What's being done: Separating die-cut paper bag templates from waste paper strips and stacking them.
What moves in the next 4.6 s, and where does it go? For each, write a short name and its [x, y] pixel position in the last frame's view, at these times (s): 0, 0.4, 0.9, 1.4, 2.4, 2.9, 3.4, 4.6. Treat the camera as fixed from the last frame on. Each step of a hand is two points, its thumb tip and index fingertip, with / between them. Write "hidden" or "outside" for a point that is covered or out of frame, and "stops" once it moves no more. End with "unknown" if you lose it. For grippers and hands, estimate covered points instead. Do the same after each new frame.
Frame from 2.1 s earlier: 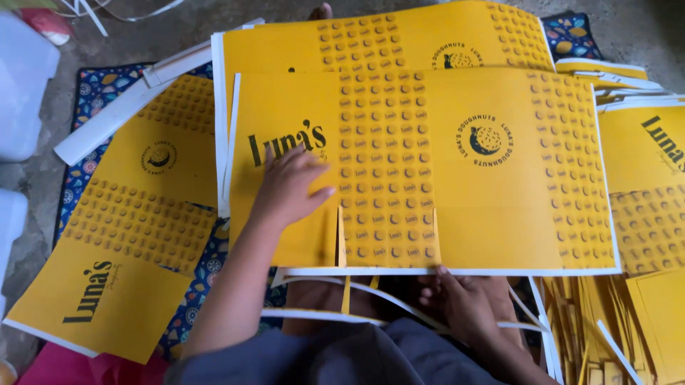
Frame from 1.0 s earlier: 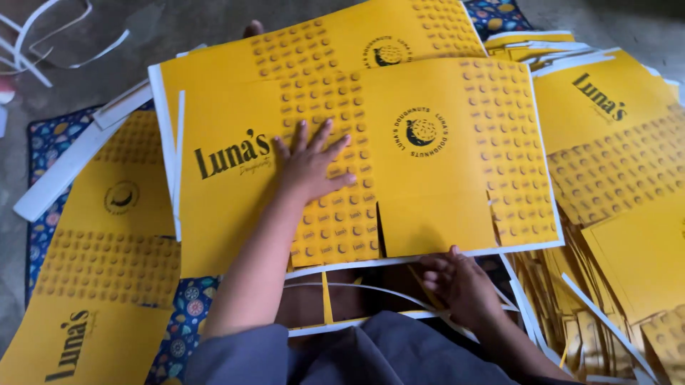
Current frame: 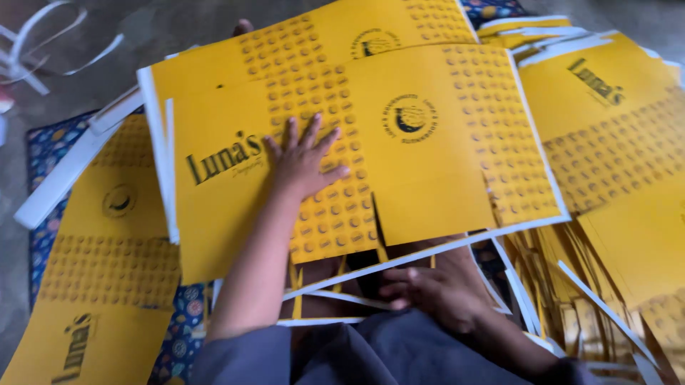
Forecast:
yellow Luna's bag template: [362, 160] [357, 159] [333, 147] [323, 152] [330, 145] [330, 143] [327, 141] [344, 138]
white paper waste strip: [428, 253] [473, 258] [477, 287] [458, 309] [461, 269] [478, 245] [494, 243] [485, 296]
left hand: [349, 165]/[337, 126] [332, 171]/[327, 131] [279, 155]/[269, 110] [363, 143]/[329, 111] [358, 146]/[331, 114] [357, 147]/[332, 115] [355, 149]/[333, 116] [368, 142]/[339, 108]
right hand: [410, 274]/[386, 277] [498, 254]/[488, 263] [486, 286]/[483, 295] [456, 301]/[454, 317] [454, 253]/[462, 277] [483, 223]/[468, 242] [496, 227]/[493, 242] [482, 222]/[485, 211]

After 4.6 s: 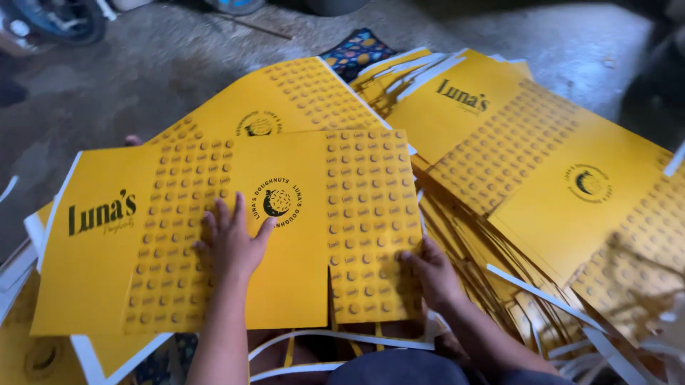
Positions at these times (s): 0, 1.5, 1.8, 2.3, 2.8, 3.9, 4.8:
yellow Luna's bag template: [236, 230] [404, 184] [404, 184] [404, 184] [404, 184] hidden hidden
yellow Luna's bag template: [252, 112] [224, 188] [213, 197] [213, 197] [210, 190] [212, 188] [259, 191]
white paper waste strip: hidden [267, 256] [268, 255] [274, 248] [281, 246] [270, 251] [312, 284]
left hand: [272, 218]/[237, 194] [275, 262]/[270, 225] [269, 260]/[268, 231] [266, 256]/[266, 255] [266, 256]/[271, 254] [244, 250]/[246, 252] [143, 354]/[115, 327]
right hand: [404, 255]/[403, 242] [581, 241]/[609, 224] [501, 225]/[514, 210] [425, 241]/[421, 232] [301, 239]/[285, 222] [300, 204]/[284, 207] [384, 151]/[379, 144]

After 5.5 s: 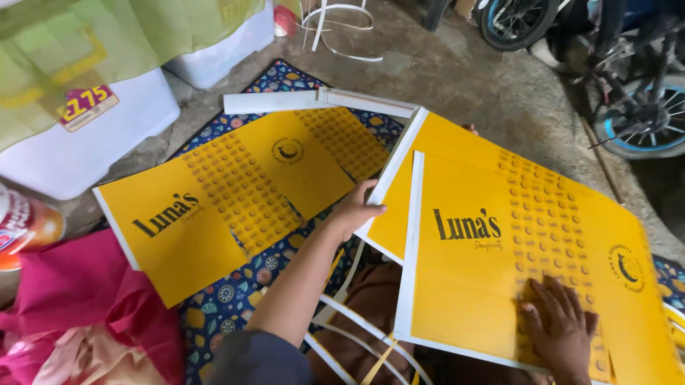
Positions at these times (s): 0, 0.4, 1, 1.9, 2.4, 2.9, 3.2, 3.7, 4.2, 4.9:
yellow Luna's bag template: [551, 273] [556, 276] [537, 249] [541, 243] [538, 243] [537, 236] [540, 250] [544, 263] [552, 271] [565, 281]
yellow Luna's bag template: [503, 158] [486, 166] [486, 155] stops
stack of untrimmed yellow templates: [471, 155] [450, 161] [375, 268] stops
white paper waste strip: [482, 356] [425, 303] [396, 268] [396, 261] [396, 258] [398, 253] [398, 261] [394, 275] [392, 310] [386, 336]
left hand: [386, 208]/[376, 183] [384, 247]/[368, 209] [387, 183]/[378, 160] [409, 166]/[393, 147] [405, 154]/[401, 145] [395, 166]/[397, 180] [392, 165]/[393, 172] [381, 173]/[377, 170] [416, 193]/[401, 187] [399, 225]/[394, 205]
right hand: [526, 307]/[535, 281] [542, 321]/[545, 295] [520, 305]/[522, 279] [524, 303]/[523, 283] [526, 302]/[523, 279] [453, 251]/[460, 222] [450, 250]/[458, 222] [448, 246]/[457, 219] [448, 241]/[461, 218] [453, 243]/[464, 221]

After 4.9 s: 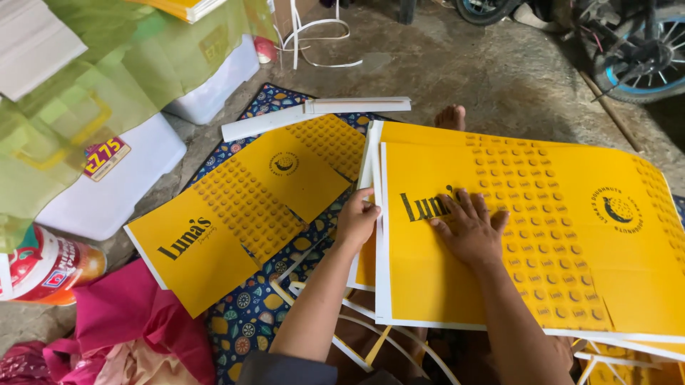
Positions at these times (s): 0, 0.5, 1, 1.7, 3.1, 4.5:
yellow Luna's bag template: [546, 235] [554, 238] [553, 244] [548, 241] [553, 239] [538, 299]
white paper waste strip: [383, 315] [380, 310] [382, 306] [382, 305] [396, 311] outside
left hand: [379, 210]/[374, 192] [388, 242]/[372, 216] [374, 242]/[363, 224] [386, 295]/[374, 261] [373, 313]/[355, 273] [380, 299]/[394, 275]
right hand: [432, 218]/[442, 195] [438, 218]/[447, 195] [438, 218]/[449, 196] [438, 216]/[449, 194] [475, 209]/[477, 196] outside

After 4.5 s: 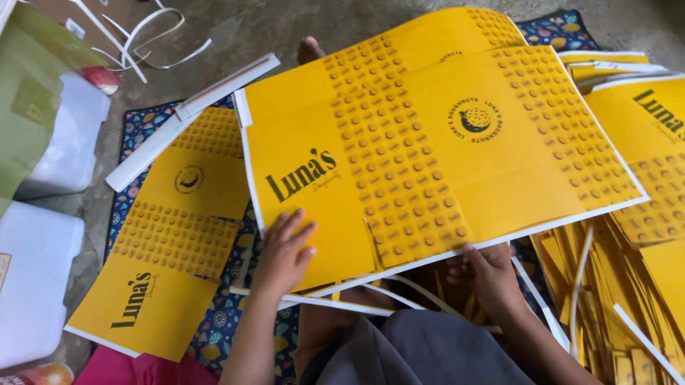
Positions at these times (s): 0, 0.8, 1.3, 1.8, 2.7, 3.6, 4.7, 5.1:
yellow Luna's bag template: [433, 171] [432, 176] [406, 181] [390, 183] [360, 160] [364, 167] stops
white paper waste strip: [449, 255] [452, 290] [485, 286] [469, 315] [448, 269] [461, 283] [478, 287] [497, 297]
left hand: [313, 248]/[316, 221] [410, 174]/[396, 141] [381, 177]/[374, 144] [427, 157]/[403, 123] [405, 145]/[381, 119] [409, 149]/[389, 121] stops
right hand: [466, 244]/[453, 255] [452, 288]/[445, 301] [533, 278]/[519, 289] [517, 306]/[502, 319] [527, 310]/[533, 330] [510, 271]/[518, 291] [551, 244]/[551, 259] [572, 193]/[559, 200]

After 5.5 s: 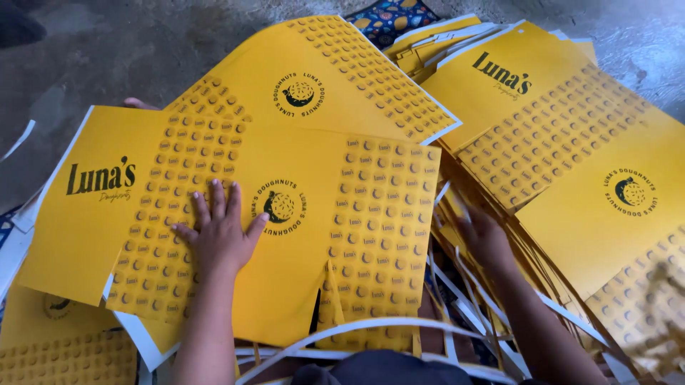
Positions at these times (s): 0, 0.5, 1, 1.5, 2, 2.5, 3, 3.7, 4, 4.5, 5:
yellow Luna's bag template: [233, 227] [243, 211] [563, 128] [586, 175] [599, 158] [599, 158] [599, 158] hidden hidden hidden hidden
yellow Luna's bag template: [273, 88] [273, 88] [273, 88] [273, 88] [269, 140] [276, 127] [283, 178] [337, 165] [326, 159] [331, 157] [334, 158]
left hand: [261, 210]/[233, 185] [328, 258]/[301, 203] [367, 318]/[374, 279] [299, 284]/[319, 252] [248, 285]/[230, 251] [201, 297]/[209, 289] outside/[266, 381] [101, 282]/[84, 275] [97, 283]/[69, 276] [95, 257]/[84, 254] [101, 258]/[110, 254]
right hand: [451, 220]/[459, 208] [436, 229]/[438, 225] outside outside [682, 266]/[664, 292] [332, 235]/[316, 229] [267, 248]/[252, 234] [238, 231]/[226, 203] [230, 221]/[219, 193] [221, 225]/[214, 194] [216, 227]/[213, 195]

